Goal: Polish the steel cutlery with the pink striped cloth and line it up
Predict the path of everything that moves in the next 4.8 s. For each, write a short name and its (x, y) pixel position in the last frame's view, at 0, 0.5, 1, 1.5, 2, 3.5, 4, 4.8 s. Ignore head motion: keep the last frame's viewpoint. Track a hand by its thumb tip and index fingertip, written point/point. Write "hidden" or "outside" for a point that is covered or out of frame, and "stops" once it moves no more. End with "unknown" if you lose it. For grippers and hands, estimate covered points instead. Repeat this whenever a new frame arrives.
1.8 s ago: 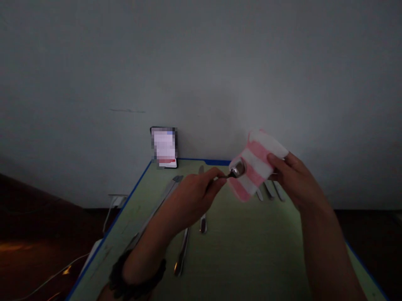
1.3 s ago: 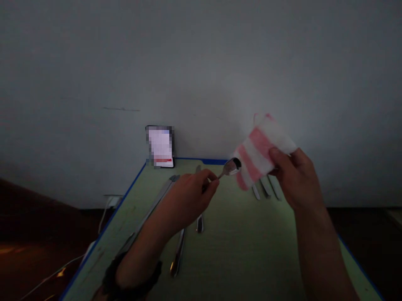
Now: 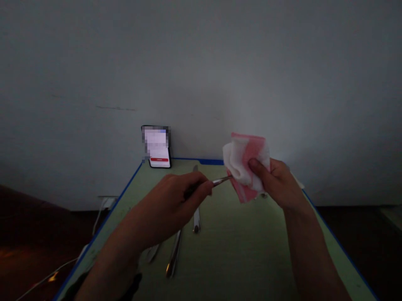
pink and white striped cloth: (246, 164) (243, 158) (237, 157) (235, 159) (231, 158) (248, 178) (268, 154) (238, 159)
steel spoon: (220, 181) (225, 187) (221, 180) (219, 175) (220, 180) (221, 179) (238, 176) (221, 173)
left hand: (213, 187)/(208, 199) (222, 198)/(221, 210) (222, 187)/(221, 201) (217, 184)/(215, 196) (219, 185)/(219, 201) (218, 185)/(217, 184) (223, 191)/(225, 200) (221, 183)/(215, 194)
right hand: (251, 164)/(253, 177) (251, 154)/(239, 165) (245, 155)/(235, 153) (244, 157)/(243, 155) (239, 157)/(237, 156) (251, 179)/(241, 162) (272, 153)/(265, 150) (246, 156)/(243, 154)

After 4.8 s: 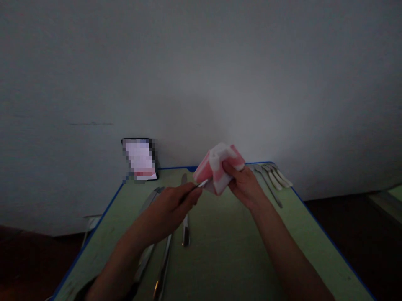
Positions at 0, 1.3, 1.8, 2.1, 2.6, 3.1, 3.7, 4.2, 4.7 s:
pink and white striped cloth: (219, 167) (248, 156) (238, 162) (243, 158) (231, 162) (231, 161) (231, 160) (242, 154) (241, 149)
steel spoon: (202, 184) (232, 177) (220, 176) (217, 174) (218, 183) (219, 181) (220, 178) (221, 179) (227, 172)
left hand: (201, 194)/(197, 206) (221, 191)/(224, 197) (215, 188)/(211, 200) (207, 189)/(201, 203) (216, 190)/(206, 209) (222, 190)/(221, 202) (216, 189)/(210, 203) (214, 196)/(214, 203) (221, 189)/(217, 199)
right hand: (226, 164)/(223, 161) (258, 148)/(251, 151) (250, 146)/(240, 148) (254, 145)/(247, 145) (241, 155)/(231, 157) unknown

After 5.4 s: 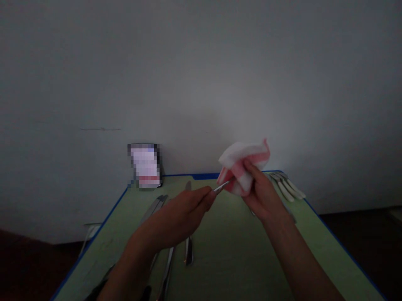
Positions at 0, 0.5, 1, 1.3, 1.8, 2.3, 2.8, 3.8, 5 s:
pink and white striped cloth: (242, 166) (238, 167) (242, 167) (233, 170) (229, 169) (238, 171) (249, 166) (234, 166) (236, 173)
steel spoon: (222, 186) (221, 185) (231, 194) (230, 185) (227, 182) (232, 206) (225, 184) (226, 193) (218, 190)
left hand: (216, 198)/(209, 212) (214, 193)/(208, 209) (224, 211)/(224, 222) (225, 204)/(220, 223) (229, 195)/(224, 215) (232, 217)/(220, 234) (228, 196)/(222, 212) (226, 203)/(218, 218) (219, 193)/(205, 209)
right hand: (244, 163)/(240, 159) (244, 163)/(237, 168) (249, 164)/(247, 183) (233, 173)/(232, 196) (232, 174)/(225, 190) (251, 166)/(240, 176) (260, 165)/(246, 160) (237, 166)/(233, 166) (242, 171)/(234, 186)

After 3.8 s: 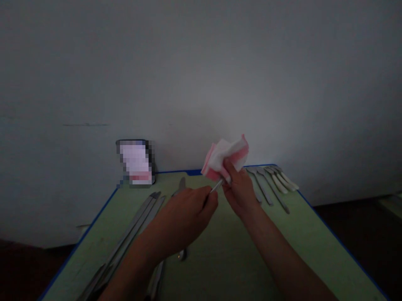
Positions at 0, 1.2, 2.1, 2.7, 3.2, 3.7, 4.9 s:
pink and white striped cloth: (225, 159) (227, 165) (226, 163) (229, 159) (229, 163) (228, 209) (238, 155)
steel spoon: (217, 186) (208, 182) (206, 183) (212, 180) (209, 181) (205, 209) (219, 178)
left hand: (217, 196)/(209, 211) (208, 185)/(195, 203) (208, 191)/(198, 204) (212, 190)/(200, 205) (207, 190)/(193, 205) (204, 213)/(181, 225) (214, 186)/(200, 201)
right hand: (229, 159)/(224, 159) (233, 163)/(225, 178) (231, 164)/(226, 173) (235, 163)/(218, 174) (235, 164)/(231, 168) (232, 209)/(234, 211) (247, 154)/(235, 169)

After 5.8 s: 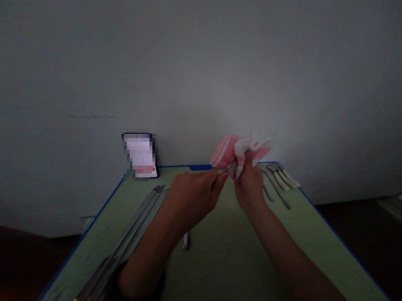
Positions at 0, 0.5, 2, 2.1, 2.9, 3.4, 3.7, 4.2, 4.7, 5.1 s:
pink and white striped cloth: (239, 152) (248, 149) (243, 196) (235, 200) (238, 194) (246, 151) (224, 163) (246, 153) (231, 158) (239, 156)
steel spoon: (226, 170) (221, 169) (218, 190) (219, 192) (214, 179) (229, 180) (221, 179) (214, 176) (208, 179) (207, 178)
left hand: (226, 179)/(216, 188) (217, 180)/(203, 199) (201, 189)/(203, 195) (207, 191)/(209, 197) (189, 172)/(184, 185) (218, 202)/(213, 211) (217, 194)/(211, 203) (196, 195)/(186, 211) (214, 185)/(201, 197) (201, 192)/(187, 208)
right hand: (250, 151)/(238, 165) (251, 149)/(251, 173) (245, 197)/(249, 202) (242, 201)/(243, 205) (240, 193)/(242, 198) (253, 148)/(242, 161) (233, 157)/(229, 169) (244, 153)/(247, 165) (227, 162)/(226, 160) (244, 151)/(250, 172)

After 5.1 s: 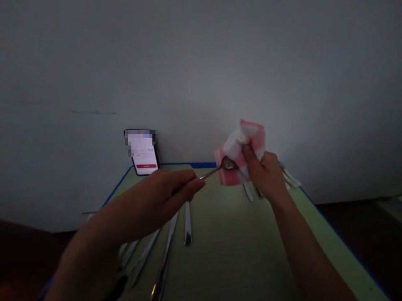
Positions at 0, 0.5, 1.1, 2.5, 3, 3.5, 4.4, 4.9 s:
pink and white striped cloth: (241, 153) (254, 148) (233, 158) (227, 157) (227, 162) (223, 166) (227, 169) (231, 152)
steel spoon: (209, 174) (205, 164) (202, 166) hidden (212, 173) (209, 171) (204, 166) (210, 167)
left hand: (203, 188)/(189, 203) (196, 170)/(197, 177) (196, 171)/(191, 181) (217, 170)/(216, 182) (208, 177)/(206, 190) (209, 182)/(211, 188) (198, 172)/(190, 189) (199, 170)/(196, 181)
right hand: (246, 148)/(251, 169) (265, 139)/(251, 138) (247, 145)/(239, 145) (229, 156)/(223, 164) (239, 148)/(231, 154) (216, 171)/(218, 157) (245, 148)/(230, 153) (259, 140)/(240, 139)

